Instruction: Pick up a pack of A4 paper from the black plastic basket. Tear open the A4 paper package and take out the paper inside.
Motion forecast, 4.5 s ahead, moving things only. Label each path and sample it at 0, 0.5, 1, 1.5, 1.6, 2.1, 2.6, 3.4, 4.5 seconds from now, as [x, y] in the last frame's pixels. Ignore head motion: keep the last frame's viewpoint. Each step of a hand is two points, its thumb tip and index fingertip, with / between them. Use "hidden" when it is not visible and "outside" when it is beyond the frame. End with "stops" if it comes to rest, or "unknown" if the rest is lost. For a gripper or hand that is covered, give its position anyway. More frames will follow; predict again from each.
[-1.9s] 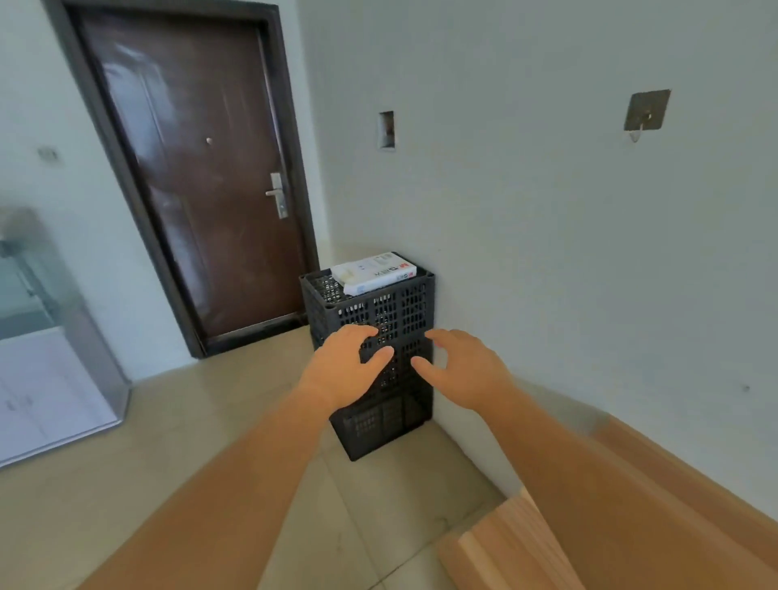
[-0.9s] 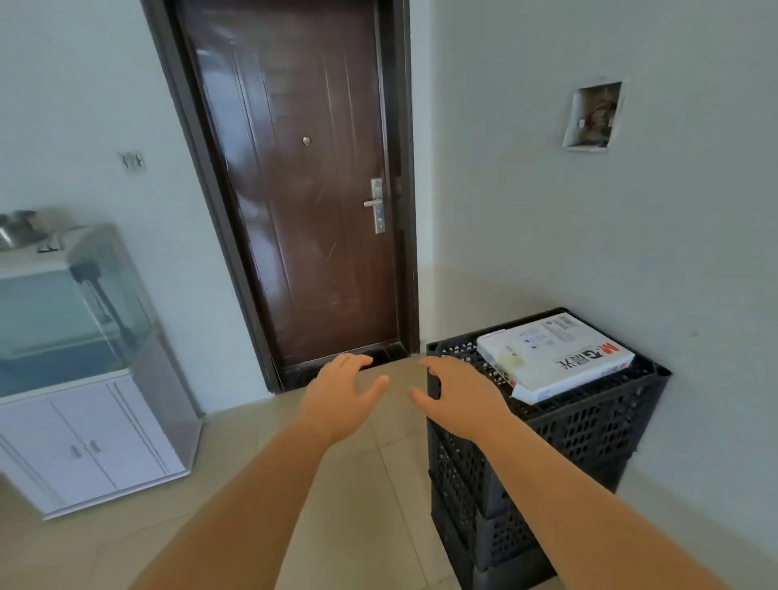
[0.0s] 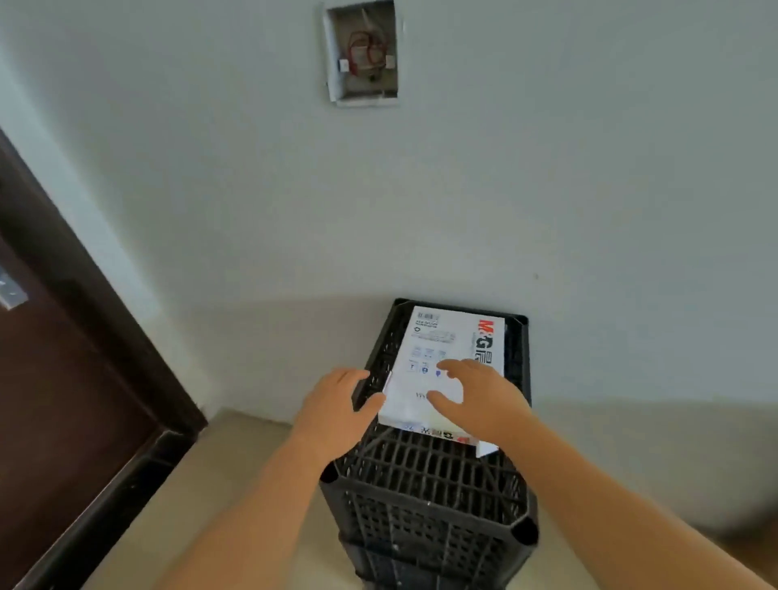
left hand: [380, 391]/[369, 370] [432, 365]/[423, 348] [414, 370]/[410, 355] [417, 378]/[412, 364] [416, 378]/[411, 364] [430, 412]/[426, 383] [427, 438]/[416, 384] [428, 439]/[424, 391] [448, 404]/[444, 410]
right hand: [429, 389]/[437, 359] [472, 380]/[483, 359] [442, 397]/[453, 392] [451, 404]/[454, 408] [449, 407]/[452, 408] [440, 471]/[444, 468] [476, 434]/[488, 408] [496, 459]/[513, 417] [457, 418]/[471, 386]

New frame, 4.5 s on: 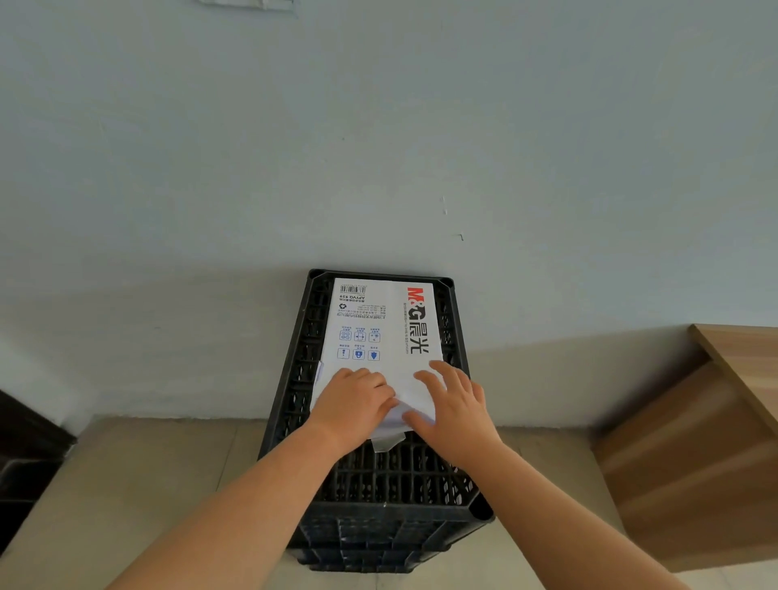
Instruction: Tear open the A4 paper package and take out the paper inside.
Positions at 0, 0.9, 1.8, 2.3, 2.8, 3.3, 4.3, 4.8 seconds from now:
left hand: [397, 396]/[390, 399] [365, 409]/[368, 391] [354, 403]/[354, 400] [361, 401]/[361, 402] [361, 399]/[357, 407] [363, 398]/[363, 406] [345, 410]/[361, 393] [331, 461]/[347, 435]
right hand: [406, 407]/[416, 368] [407, 384]/[414, 347] [408, 384]/[415, 345] [406, 386]/[413, 347] [406, 387]/[412, 348] [408, 386]/[413, 346] [405, 391]/[409, 351] [396, 418]/[400, 369]

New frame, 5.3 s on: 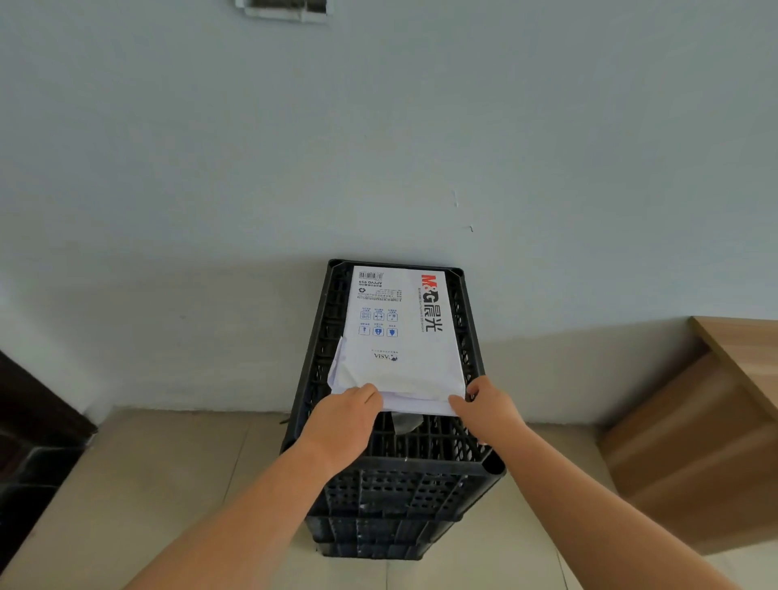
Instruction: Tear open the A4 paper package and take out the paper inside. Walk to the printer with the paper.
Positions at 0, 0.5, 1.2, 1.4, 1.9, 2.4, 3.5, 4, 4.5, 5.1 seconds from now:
blank white A4 paper: [411, 406] [397, 418] [399, 451] [405, 479] [416, 553] [538, 415] outside outside outside outside
left hand: [357, 425]/[367, 419] [339, 400]/[340, 401] [350, 468]/[356, 437] [351, 512]/[356, 472] outside/[329, 556] [444, 484]/[442, 418] outside outside outside outside
right hand: [453, 396]/[467, 395] [455, 426]/[456, 422] [459, 471]/[453, 447] [468, 511]/[460, 477] [510, 589]/[496, 534] [628, 495]/[648, 455] outside outside outside outside

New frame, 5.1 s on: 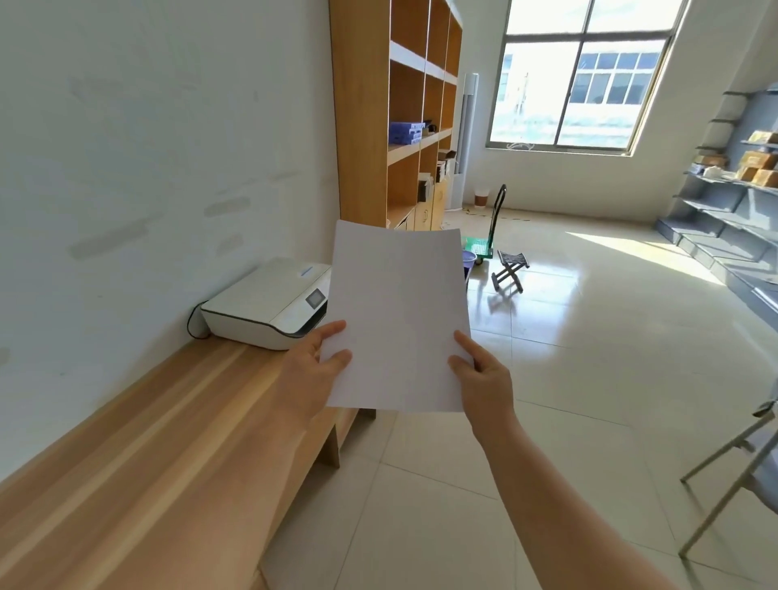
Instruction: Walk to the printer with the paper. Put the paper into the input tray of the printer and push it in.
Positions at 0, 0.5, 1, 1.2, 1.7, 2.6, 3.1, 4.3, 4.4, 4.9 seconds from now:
blank white A4 paper: [397, 316] [418, 256] [426, 242] [406, 234] [343, 245] [351, 270] [370, 285] [375, 315] [373, 315] [362, 317]
left hand: [349, 349]/[348, 321] [386, 275]/[384, 258] [404, 255]/[401, 243] [389, 249]/[383, 238] [337, 260]/[325, 252] [356, 281]/[343, 278] [371, 296]/[358, 296] [381, 331]/[368, 334] [379, 331]/[366, 334] [366, 330]/[348, 335]
right hand: [455, 359]/[456, 332] [456, 284]/[457, 268] [456, 257]/[454, 246] [435, 242]/[431, 234] [369, 243]/[362, 238] [365, 262]/[355, 262] [383, 274]/[374, 276] [396, 306]/[387, 307] [394, 306]/[384, 307] [381, 308]/[372, 308]

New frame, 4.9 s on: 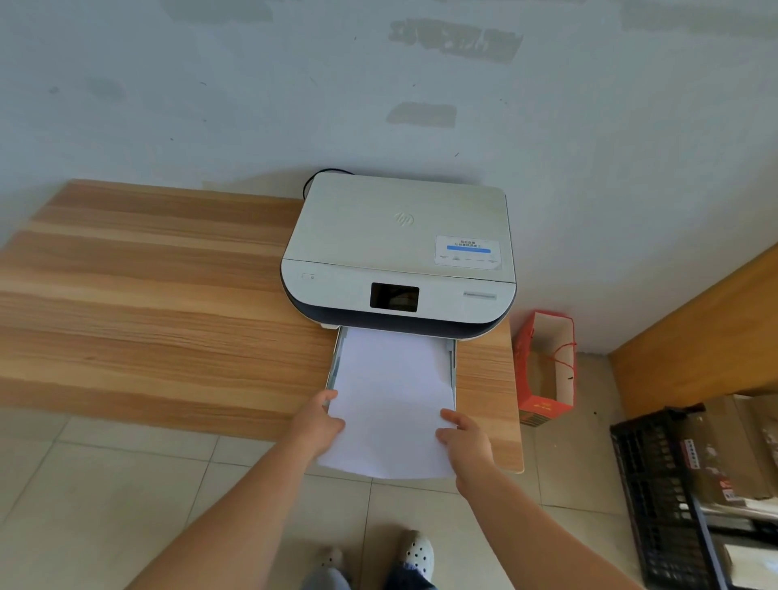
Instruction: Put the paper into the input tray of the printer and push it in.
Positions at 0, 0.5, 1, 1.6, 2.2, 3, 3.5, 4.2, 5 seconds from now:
blank white A4 paper: [391, 400] [390, 399] [390, 385] [389, 373] [391, 375] stops
left hand: [341, 421]/[334, 389] [338, 414]/[341, 387] [344, 393]/[345, 372] [339, 366]/[344, 351] [354, 393]/[363, 358] [358, 427]/[383, 381] [357, 429]/[376, 371] [360, 433]/[370, 383] [352, 414]/[366, 392]
right hand: [442, 434]/[440, 413] [443, 430]/[442, 408] [441, 406]/[440, 387] [441, 381]/[437, 364] [415, 392]/[417, 358] [412, 440]/[401, 383] [411, 438]/[402, 387] [410, 432]/[403, 399] [421, 422]/[416, 406]

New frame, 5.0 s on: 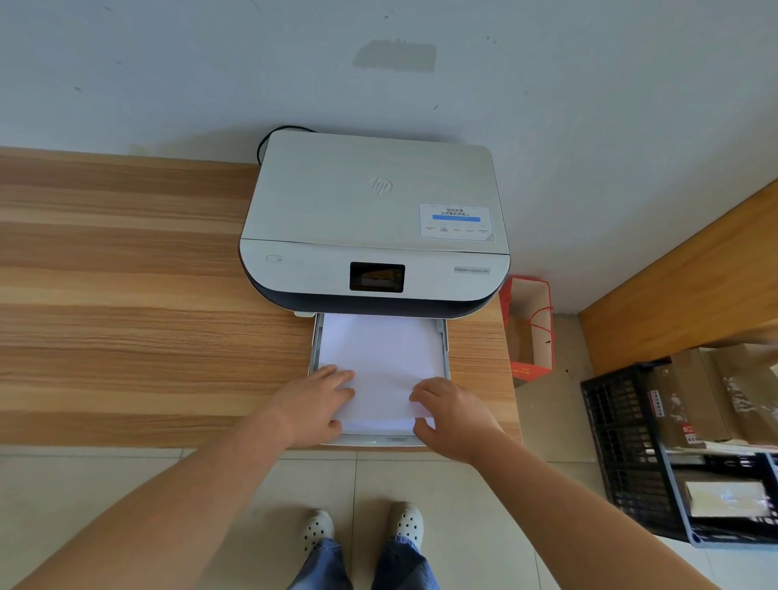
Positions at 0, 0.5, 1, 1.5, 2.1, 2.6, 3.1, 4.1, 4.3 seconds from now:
blank white A4 paper: [381, 371] [378, 371] [381, 372] [383, 372] [382, 374] [379, 379] [380, 398] [381, 396] [381, 387]
left hand: [340, 413]/[353, 385] [340, 394]/[353, 380] [357, 414]/[343, 372] [356, 440]/[351, 415] [347, 428]/[350, 425] [346, 439]/[346, 441] [352, 479]/[352, 447] [331, 459]/[342, 447] [350, 445]/[356, 411]
right hand: [417, 415]/[409, 396] [400, 425]/[395, 388] [416, 416]/[403, 389] [420, 413]/[408, 383] [415, 417]/[409, 396] [435, 436]/[414, 416] [444, 468]/[423, 453] [444, 470]/[421, 446] [439, 441]/[419, 415]

